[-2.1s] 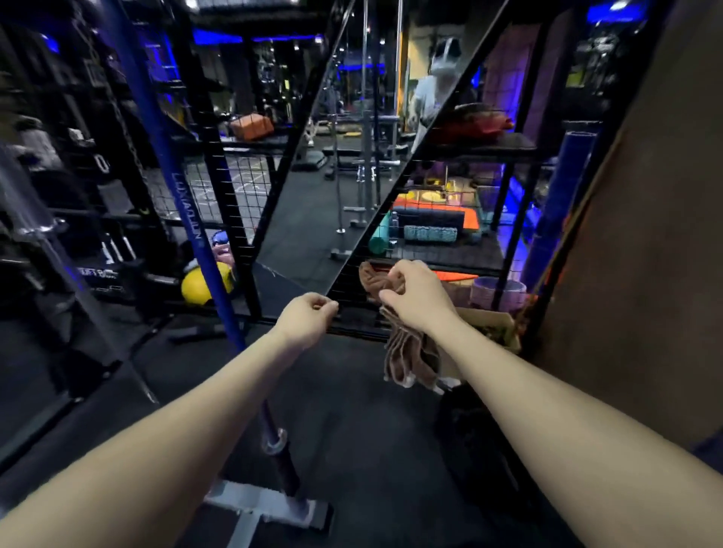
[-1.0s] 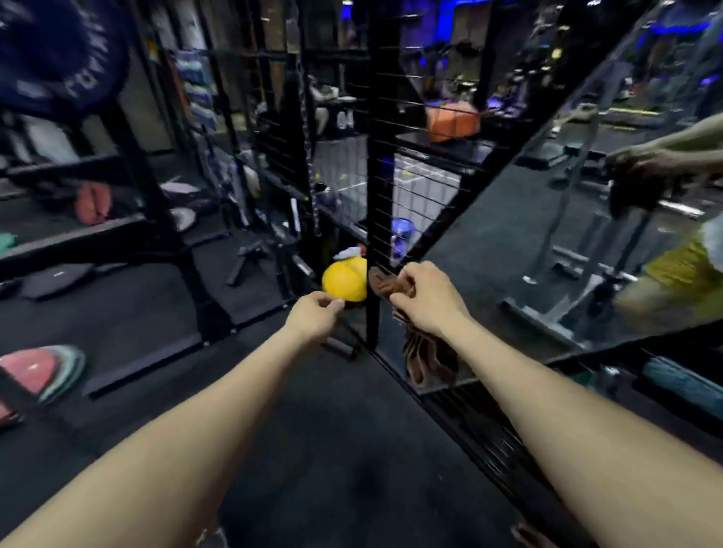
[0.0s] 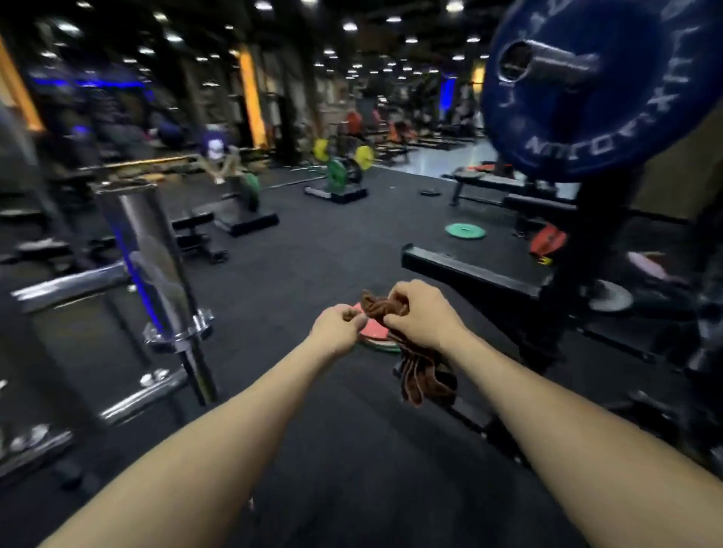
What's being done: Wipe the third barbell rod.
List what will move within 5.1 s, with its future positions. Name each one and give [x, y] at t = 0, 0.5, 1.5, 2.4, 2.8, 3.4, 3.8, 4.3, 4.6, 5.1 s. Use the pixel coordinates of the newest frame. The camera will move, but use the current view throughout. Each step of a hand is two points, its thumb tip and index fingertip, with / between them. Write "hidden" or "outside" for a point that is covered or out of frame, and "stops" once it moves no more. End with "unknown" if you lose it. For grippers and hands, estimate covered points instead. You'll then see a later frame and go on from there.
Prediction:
brown cleaning cloth: [418, 357] [314, 386] hidden hidden hidden hidden hidden hidden hidden hidden
left hand: [363, 317]/[364, 323] [221, 351]/[232, 375] unknown
right hand: [385, 316]/[390, 310] [259, 357]/[259, 346] unknown

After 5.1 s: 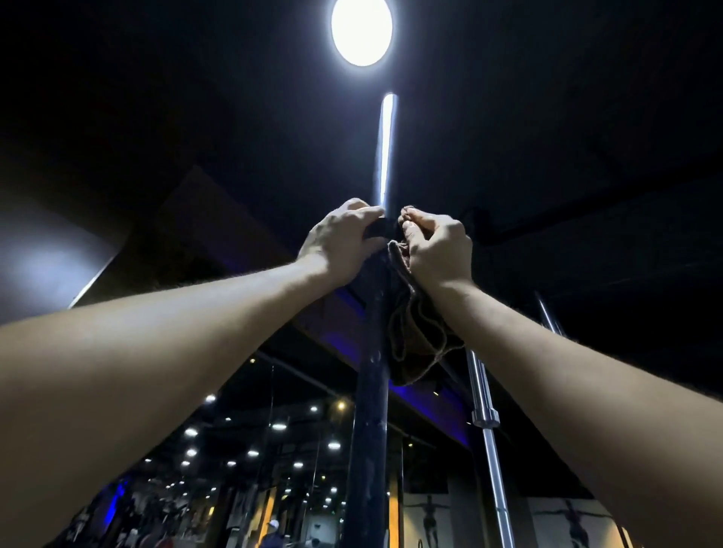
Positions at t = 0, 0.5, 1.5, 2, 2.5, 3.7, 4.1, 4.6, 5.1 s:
brown cleaning cloth: [416, 314] [406, 307] [385, 313] [378, 316] [378, 324] [397, 337] [392, 344] [409, 347] [398, 341]
left hand: [387, 237]/[385, 212] [381, 231]/[371, 216] [348, 236]/[343, 222] [352, 232]/[344, 217] [339, 247]/[332, 224] [311, 253]/[308, 242] [346, 342]/[346, 338] [358, 346]/[359, 340] [352, 344]/[353, 339]
right hand: [405, 219]/[402, 209] [403, 226]/[398, 220] [383, 237]/[379, 230] [362, 228]/[360, 219] [368, 237]/[364, 230] [363, 241]/[358, 235] [338, 267]/[330, 254] [343, 260]/[340, 264] [343, 259]/[334, 256]

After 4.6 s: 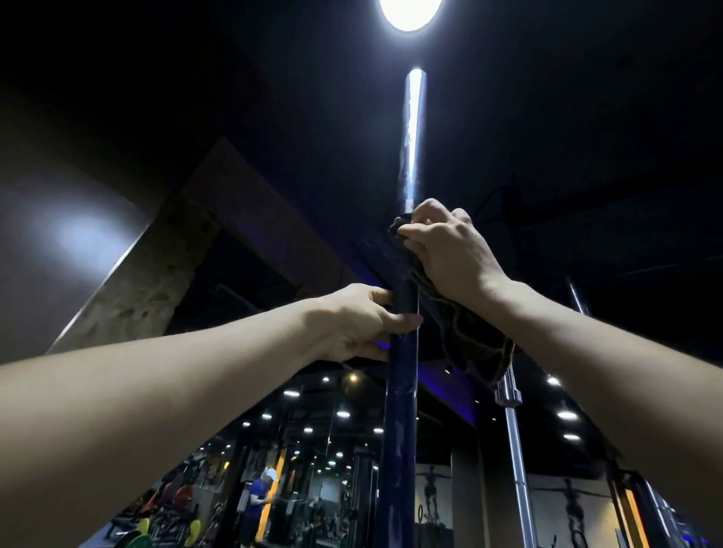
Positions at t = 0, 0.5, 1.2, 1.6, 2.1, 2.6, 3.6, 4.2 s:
brown cleaning cloth: [469, 325] [458, 319] [478, 318] [465, 323] [469, 329] [470, 331] [494, 373] [459, 345]
left hand: [423, 321]/[423, 316] [417, 319]/[416, 314] [434, 321]/[431, 316] [446, 323]/[446, 315] [457, 328]/[435, 314] [450, 371]/[448, 356] [451, 406]/[450, 403] [429, 407]/[429, 403]
right hand: [406, 236]/[400, 240] [407, 235]/[396, 232] [399, 239]/[394, 241] [431, 225]/[418, 226] [443, 235]/[431, 228] [457, 242]/[453, 238] [404, 307]/[408, 311] [393, 282]/[387, 275]

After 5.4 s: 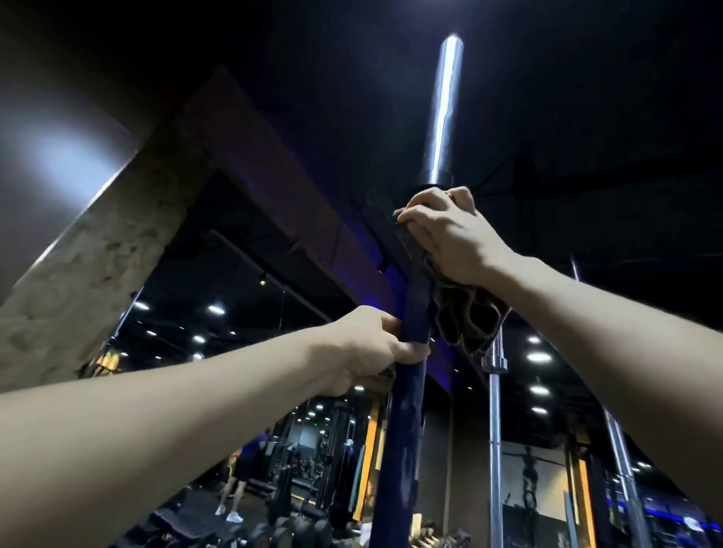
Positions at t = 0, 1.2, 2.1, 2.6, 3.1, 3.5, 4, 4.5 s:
brown cleaning cloth: [465, 305] [461, 299] [437, 393] [446, 381] [432, 348] [443, 324] [448, 325] [448, 435]
left hand: [431, 352]/[432, 352] [427, 350]/[428, 348] [415, 399]/[419, 400] [410, 399]/[411, 397] [411, 399]/[416, 400] [413, 393]/[417, 397] [413, 393]/[417, 395] [411, 455]/[418, 466]
right hand: [412, 234]/[400, 223] [403, 222]/[398, 209] [403, 293]/[389, 271] [380, 283]/[374, 267] [392, 251]/[390, 233] [407, 235]/[398, 208] [389, 225]/[387, 216] [376, 324]/[370, 323]

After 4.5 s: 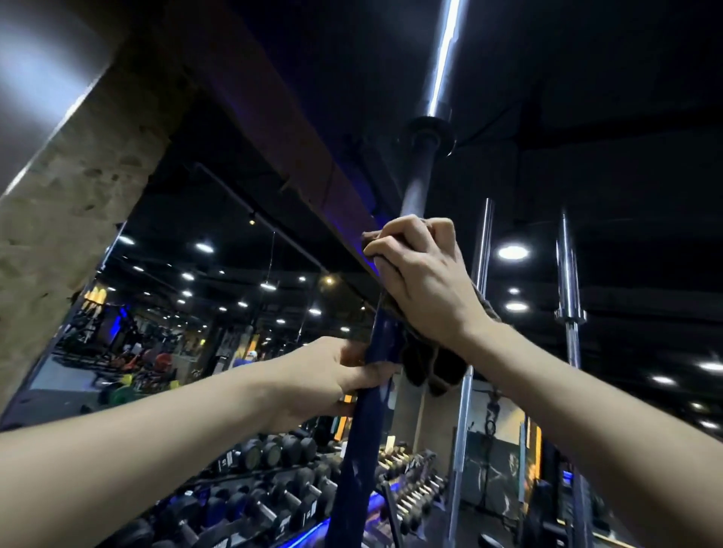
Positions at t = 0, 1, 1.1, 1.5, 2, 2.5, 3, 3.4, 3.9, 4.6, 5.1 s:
brown cleaning cloth: [432, 353] [424, 316] [420, 375] [434, 292] [425, 343] [410, 412] [404, 451] [403, 365] [434, 522] outside outside
left hand: [398, 367]/[403, 376] [387, 367]/[390, 374] [386, 375]/[390, 377] [381, 403]/[387, 394] [375, 405]/[383, 397] [376, 407]/[383, 403] [366, 456]/[375, 445] [359, 454]/[371, 443] [358, 457]/[365, 453] outside/[514, 460] outside
right hand: [373, 253]/[366, 254] [355, 229]/[370, 215] [347, 283]/[359, 266] [385, 193]/[384, 184] [369, 252]/[370, 235] [349, 309]/[349, 292] [345, 362]/[338, 332] [370, 272]/[367, 258] [372, 400]/[349, 383] [502, 372]/[474, 361] outside

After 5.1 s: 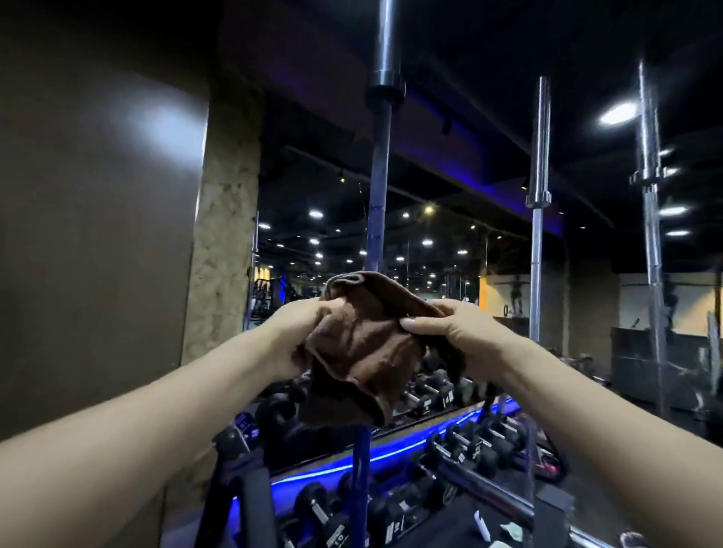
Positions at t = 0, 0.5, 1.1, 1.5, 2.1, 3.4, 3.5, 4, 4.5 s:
brown cleaning cloth: [367, 345] [384, 349] [369, 360] [372, 370] [322, 419] [263, 396] [256, 383] [251, 388] [261, 382]
left hand: [351, 304]/[359, 311] [355, 315]/[362, 319] [362, 297]/[376, 314] [344, 328]/[352, 324] [349, 312]/[359, 312] [258, 276]/[281, 326] [249, 267]/[275, 316] [222, 245]/[275, 302] [204, 277]/[225, 322]
right hand: [400, 330]/[400, 319] [432, 285]/[414, 287] [369, 316]/[360, 321] [411, 306]/[386, 314] [351, 378]/[357, 373] [326, 378]/[319, 424] [336, 374]/[327, 399] [277, 411]/[289, 450] [343, 352]/[341, 351]

